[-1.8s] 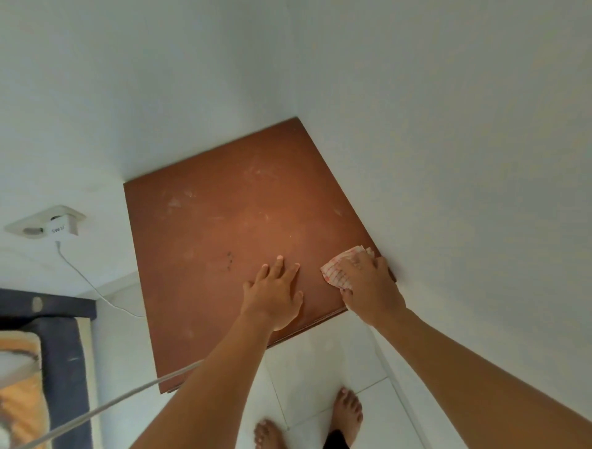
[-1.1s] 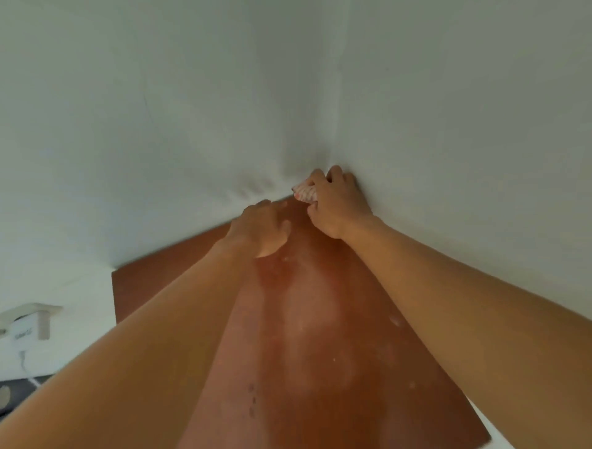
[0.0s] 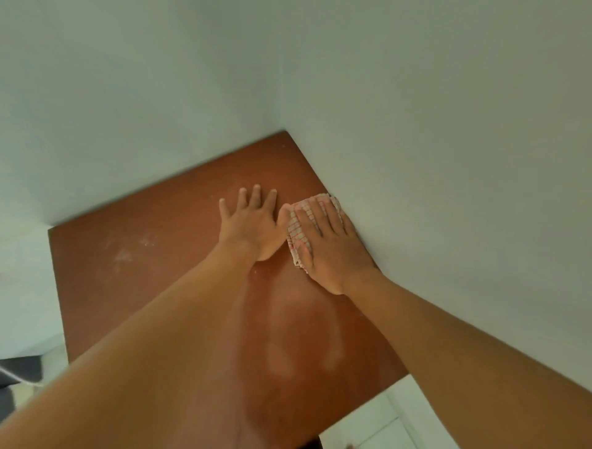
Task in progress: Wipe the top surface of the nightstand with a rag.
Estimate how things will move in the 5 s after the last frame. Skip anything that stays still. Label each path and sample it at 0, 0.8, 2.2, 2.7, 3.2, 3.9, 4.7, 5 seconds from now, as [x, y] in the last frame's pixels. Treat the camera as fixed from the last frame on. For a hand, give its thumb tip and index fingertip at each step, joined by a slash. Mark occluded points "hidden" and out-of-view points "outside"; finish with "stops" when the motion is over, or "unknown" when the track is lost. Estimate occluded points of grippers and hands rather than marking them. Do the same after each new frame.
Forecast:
red and white checked rag: [309, 225] [383, 341] [228, 170] [253, 211] [321, 334] [369, 428] [180, 184] [191, 192]
left hand: [287, 205]/[274, 188] [327, 328]/[305, 292] [193, 195]/[191, 177] [208, 191]/[195, 183] [263, 307]/[246, 276] [234, 360]/[214, 316] [151, 205]/[148, 194] [153, 208]/[152, 194]
right hand: [301, 240]/[304, 204] [404, 401]/[381, 349] [209, 184]/[209, 156] [235, 224]/[230, 195] [310, 357]/[306, 309] outside/[361, 434] [172, 195]/[167, 175] [176, 202]/[177, 177]

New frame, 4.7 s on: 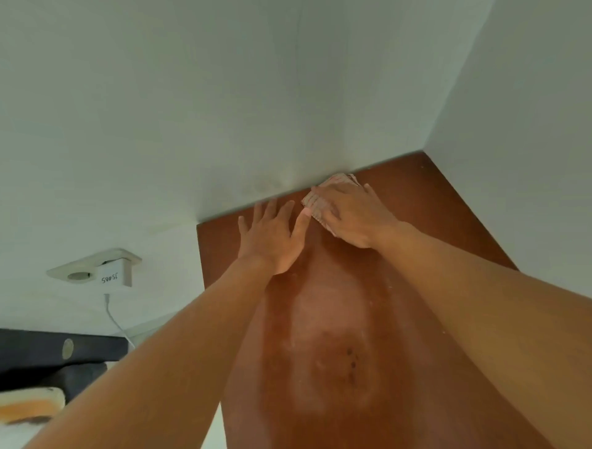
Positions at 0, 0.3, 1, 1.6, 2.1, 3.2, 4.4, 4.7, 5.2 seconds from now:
red and white checked rag: [328, 194] [331, 203] [375, 286] outside outside [352, 280] [300, 250] [331, 330] outside
left hand: [306, 212]/[291, 201] [303, 216]/[292, 202] [342, 271]/[319, 246] outside/[373, 402] outside/[342, 426] [280, 289]/[275, 276] [250, 251]/[235, 232] [260, 336]/[240, 307] outside
right hand: [323, 205]/[314, 185] [318, 212]/[316, 188] [365, 300]/[361, 259] outside outside [375, 304]/[352, 258] [286, 267]/[280, 236] [322, 355]/[312, 309] outside

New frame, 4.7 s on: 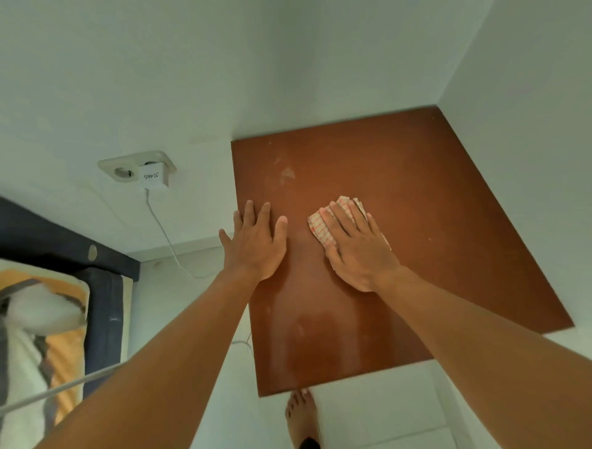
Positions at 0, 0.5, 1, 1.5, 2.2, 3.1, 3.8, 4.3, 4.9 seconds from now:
red and white checked rag: [339, 223] [387, 354] [366, 295] [262, 118] [266, 150] [325, 318] [343, 325] [233, 141] [266, 146]
left hand: [283, 217]/[266, 202] [297, 322]/[274, 299] [268, 270]/[246, 248] [245, 158]/[241, 147] [243, 158]/[244, 145] [251, 287]/[240, 263] [244, 280]/[231, 257] [216, 169]/[220, 165] [274, 144]/[255, 134]
right hand: [330, 239]/[326, 207] [399, 386]/[376, 346] [381, 324]/[365, 287] [278, 135]/[266, 107] [257, 155]/[261, 134] [320, 347]/[317, 300] [358, 350]/[341, 310] [247, 148]/[240, 126] [314, 181]/[312, 162]

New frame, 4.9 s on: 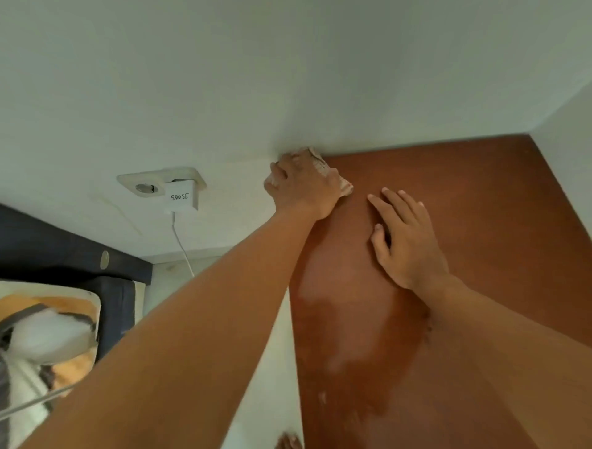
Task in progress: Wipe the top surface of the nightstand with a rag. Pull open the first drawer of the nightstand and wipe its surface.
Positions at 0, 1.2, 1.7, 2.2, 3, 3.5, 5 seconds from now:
red and white checked rag: [319, 173] [345, 385] outside outside outside outside outside
wooden drawer with a round lock: [466, 440] [466, 440] [466, 440] [466, 440] [466, 440] [466, 440] outside
left hand: [331, 173]/[304, 155] [367, 399]/[320, 349] outside outside outside outside outside
right hand: [380, 227]/[375, 199] [402, 335]/[393, 290] [439, 438]/[427, 378] outside outside outside outside

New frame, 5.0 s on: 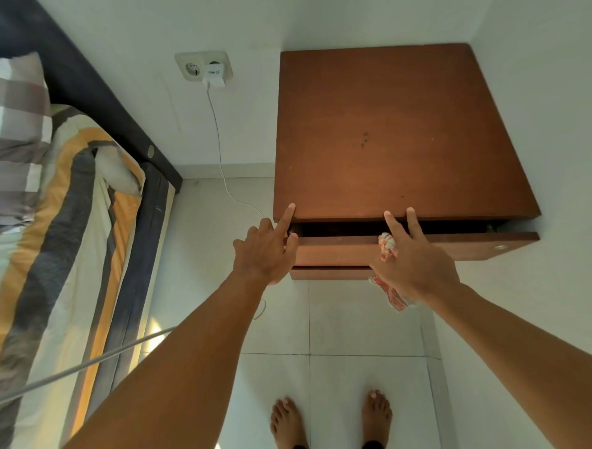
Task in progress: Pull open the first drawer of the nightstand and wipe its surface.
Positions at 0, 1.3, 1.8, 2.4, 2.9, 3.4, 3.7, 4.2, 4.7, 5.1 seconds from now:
red and white checked rag: [388, 264] [423, 234] [513, 232] [523, 236] [459, 238] [344, 247] [355, 241] [485, 239] [513, 259] [389, 253]
left hand: [292, 232]/[287, 202] [375, 258]/[354, 229] [382, 259]/[358, 228] [376, 256]/[357, 228] [326, 259]/[310, 229] [308, 260]/[299, 233] [310, 264]/[298, 231] [319, 276]/[299, 235] [316, 279]/[299, 238] [317, 281]/[299, 238]
right hand: [374, 251]/[390, 212] [405, 256]/[409, 230] [496, 251]/[501, 227] [519, 270]/[520, 237] [462, 258]/[469, 228] [329, 274]/[325, 250] [348, 252]/[353, 226] [478, 246]/[487, 230] [505, 277]/[528, 257] [343, 254]/[364, 232]

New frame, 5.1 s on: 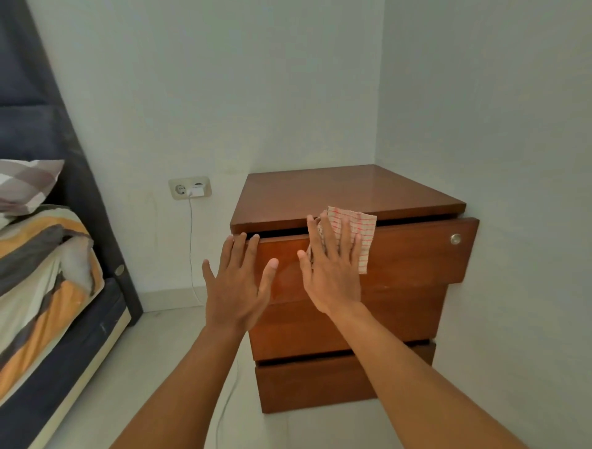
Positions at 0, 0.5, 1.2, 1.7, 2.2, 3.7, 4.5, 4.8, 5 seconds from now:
red and white checked rag: [346, 237] [419, 229] [321, 264] [429, 263] [408, 233] [401, 243] [394, 258] [372, 300] [366, 321]
left hand: [274, 260]/[254, 232] [276, 262]/[257, 235] [280, 264]/[256, 236] [281, 263]/[255, 237] [284, 264]/[255, 237] [283, 266]/[253, 237] [283, 262]/[253, 232] [286, 290]/[263, 258] [284, 296]/[262, 262]
right hand: [303, 251]/[316, 218] [399, 241]/[397, 217] [303, 287]/[312, 254] [404, 280]/[428, 251] [403, 257]/[405, 226] [387, 260]/[403, 226] [400, 276]/[387, 252] [379, 278]/[375, 256] [351, 294]/[360, 259]

